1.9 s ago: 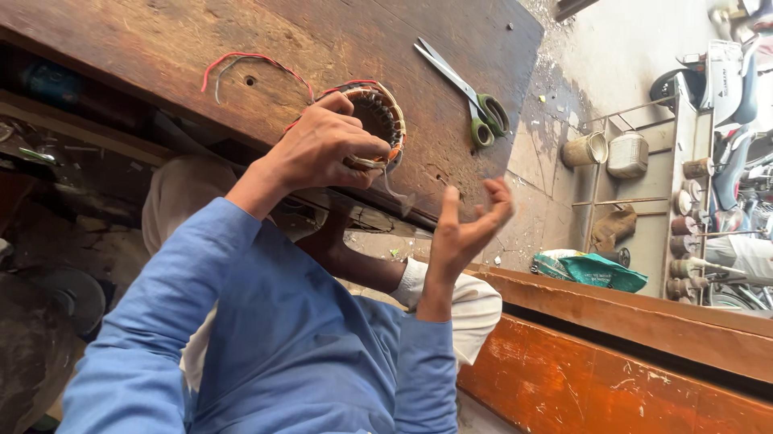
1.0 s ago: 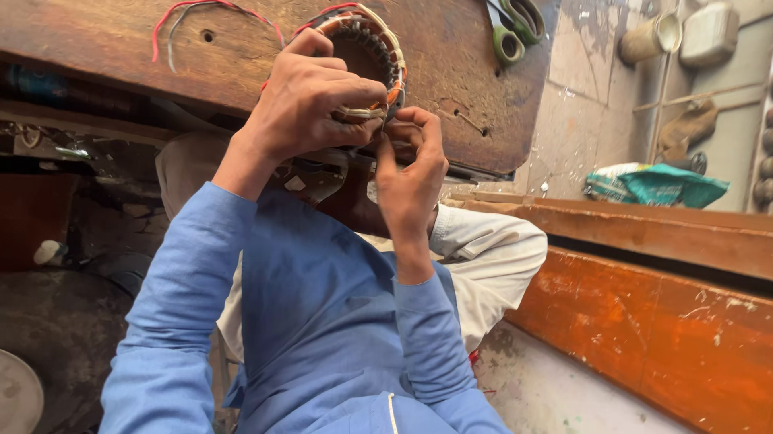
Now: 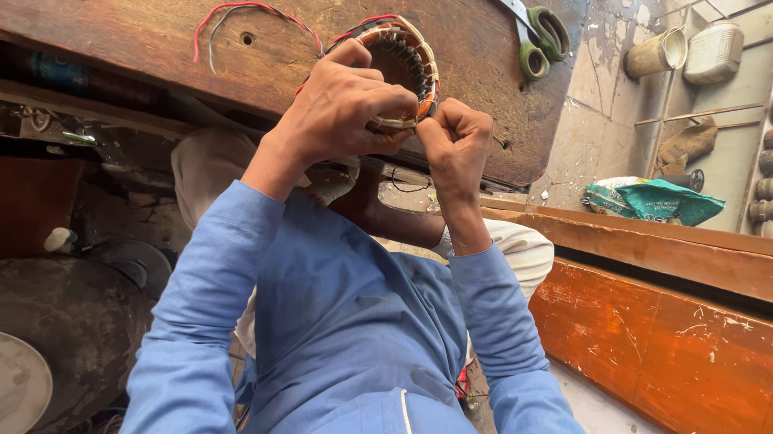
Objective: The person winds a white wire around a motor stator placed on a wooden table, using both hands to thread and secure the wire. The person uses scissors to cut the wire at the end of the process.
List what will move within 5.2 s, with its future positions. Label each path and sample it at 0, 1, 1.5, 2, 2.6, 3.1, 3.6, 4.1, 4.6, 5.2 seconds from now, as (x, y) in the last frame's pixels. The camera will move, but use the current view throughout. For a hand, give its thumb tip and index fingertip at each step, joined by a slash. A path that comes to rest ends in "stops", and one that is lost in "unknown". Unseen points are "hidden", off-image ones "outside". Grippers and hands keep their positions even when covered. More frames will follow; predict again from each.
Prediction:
motor stator with copper windings: (390, 72) (395, 83) (404, 88) (402, 93) (395, 83) (393, 78) (395, 67) (396, 72) (394, 73) (407, 75)
thin white wire: (417, 122) (414, 125) (416, 123) (414, 130) (410, 129) (407, 129) (399, 115) (421, 113) (426, 114) (451, 108)
left hand: (402, 134)/(411, 110) (400, 138)/(401, 117) (398, 140)/(405, 115) (391, 140)/(400, 117) (397, 134)/(402, 112) (394, 145)/(406, 119) (402, 134)/(418, 124) (408, 139)/(417, 131) (420, 119)/(426, 112) (429, 115)/(439, 107)
right hand: (429, 118)/(443, 145) (423, 128)/(443, 156) (425, 123)/(438, 155) (420, 123)/(444, 154) (417, 124)/(429, 153) (412, 126)/(431, 160) (407, 128)/(403, 156) (422, 116)/(426, 107) (422, 122)/(424, 109) (455, 116)/(469, 108)

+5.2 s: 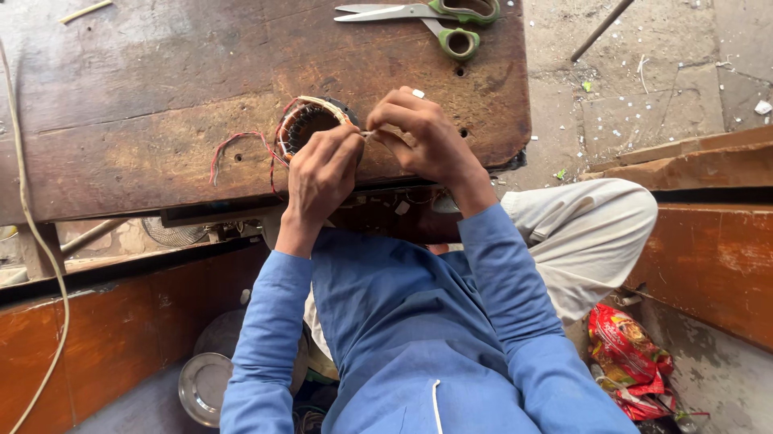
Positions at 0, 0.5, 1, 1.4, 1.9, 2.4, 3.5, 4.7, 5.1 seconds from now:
motor stator with copper windings: (315, 130) (318, 126) (315, 125) (304, 129) (306, 130) (315, 125) (307, 119) (327, 118) (327, 118)
thin white wire: (366, 134) (364, 146) (364, 143) (362, 142) (363, 131) (367, 127) (350, 148) (356, 155) (343, 159)
left hand: (358, 146)/(357, 137) (359, 146)/(361, 140) (357, 139)/(355, 135) (356, 143)/(355, 136) (355, 148)/(354, 142) (358, 151)/(357, 130) (349, 172)/(337, 160) (340, 164)/(328, 165) (346, 166)/(332, 165)
right hand: (373, 138)/(372, 129) (373, 137)/(367, 135) (370, 151)/(368, 140) (373, 153)/(362, 147) (369, 130)/(375, 127) (374, 130)/(373, 119) (367, 140)/(370, 148) (378, 150)/(381, 150) (355, 152)/(369, 157)

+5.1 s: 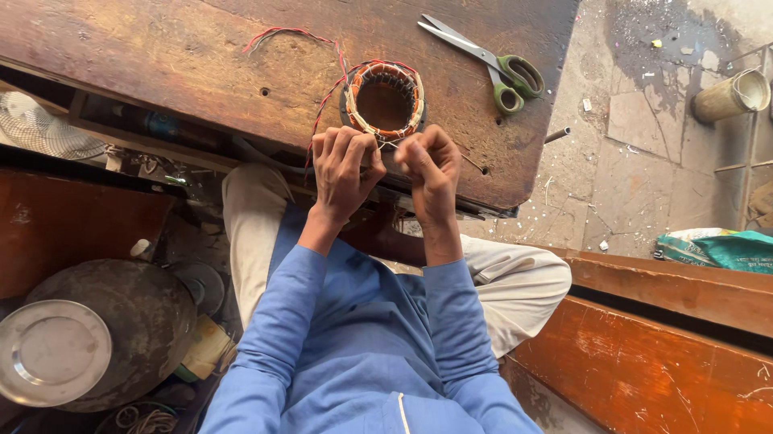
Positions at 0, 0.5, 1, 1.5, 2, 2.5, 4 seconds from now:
thin white wire: (388, 145) (385, 146) (395, 145) (407, 152) (395, 167) (395, 143) (403, 153)
left hand: (381, 152)/(373, 145) (387, 160)/(380, 146) (388, 155)/(389, 142) (387, 155)/(388, 150) (380, 148)/(392, 133) (384, 140)/(394, 125) (392, 154)/(385, 144)
right hand: (407, 144)/(417, 154) (392, 150)/(392, 142) (393, 156)/(395, 151) (411, 163)/(429, 145) (408, 191)/(412, 202) (457, 159)/(437, 170) (411, 151)/(411, 169)

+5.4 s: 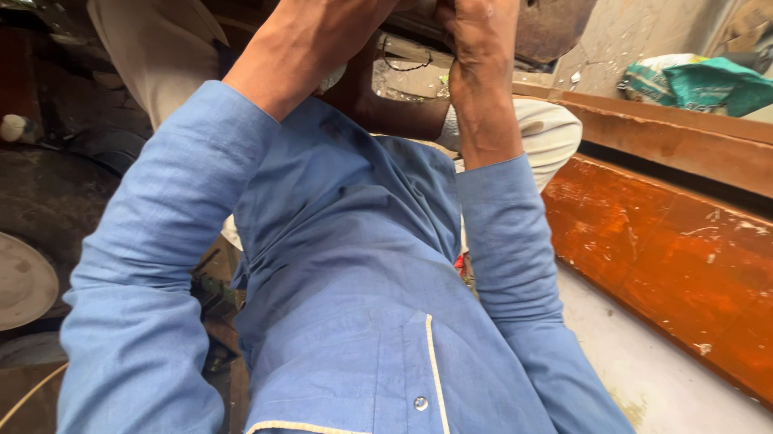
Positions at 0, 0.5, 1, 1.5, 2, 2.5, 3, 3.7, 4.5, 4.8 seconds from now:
thin white wire: hidden hidden outside (441, 18) outside outside outside outside outside outside
right hand: outside/(461, 5) outside/(420, 11) outside outside outside outside outside outside outside outside

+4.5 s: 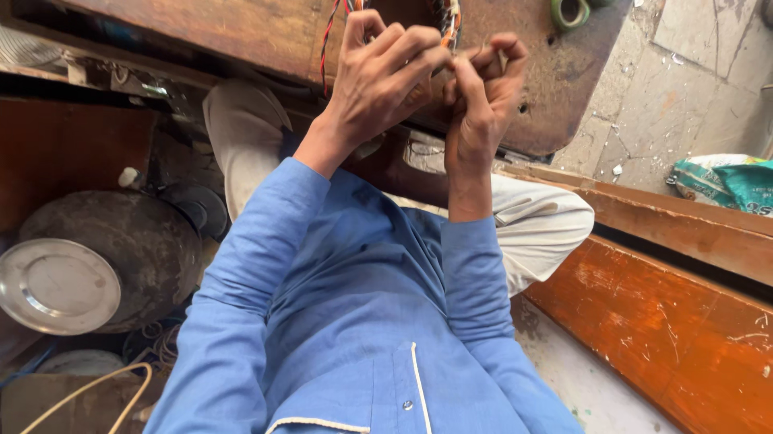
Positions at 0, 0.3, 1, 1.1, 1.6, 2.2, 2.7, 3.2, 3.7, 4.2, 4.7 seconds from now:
motor stator with copper windings: (406, 14) (402, 10) (403, 13) (405, 17) (405, 13) (404, 13) (407, 19) (404, 21) (410, 26) (413, 35) (402, 28)
thin white wire: (454, 55) (456, 47) (437, 72) (434, 73) (443, 85) (456, 52) (452, 67) (435, 80) (434, 77) (432, 75) hidden
left hand: (429, 82)/(442, 51) (425, 78)/(438, 42) (429, 73)/(434, 52) (428, 74)/(435, 50) (420, 66)/(438, 48) (424, 76)/(434, 48) (426, 79)/(439, 55) (426, 73)/(427, 54) (424, 71)/(426, 55) (423, 73)/(423, 54) (421, 84)/(425, 52)
right hand: (460, 61)/(496, 38) (456, 53)/(472, 33) (439, 71)/(441, 67) (440, 76)/(440, 72) (442, 111)/(461, 69) (523, 6)/outside (466, 39)/(475, 41) (445, 70)/(446, 78) (431, 82)/(443, 71) (433, 79)/(446, 74) (463, 46)/(445, 67)

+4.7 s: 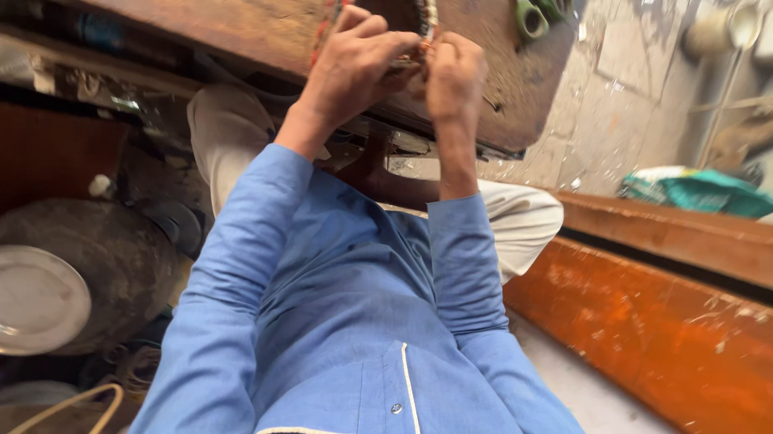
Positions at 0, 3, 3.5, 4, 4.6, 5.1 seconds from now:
motor stator with copper windings: (391, 19) hidden (424, 60) (425, 65) (442, 9) (442, 17)
right hand: (445, 42)/(429, 60) (437, 46)/(441, 87) (433, 46)/(438, 87) (448, 50)/(456, 82) (444, 60)/(448, 97) (470, 48)/(473, 82)

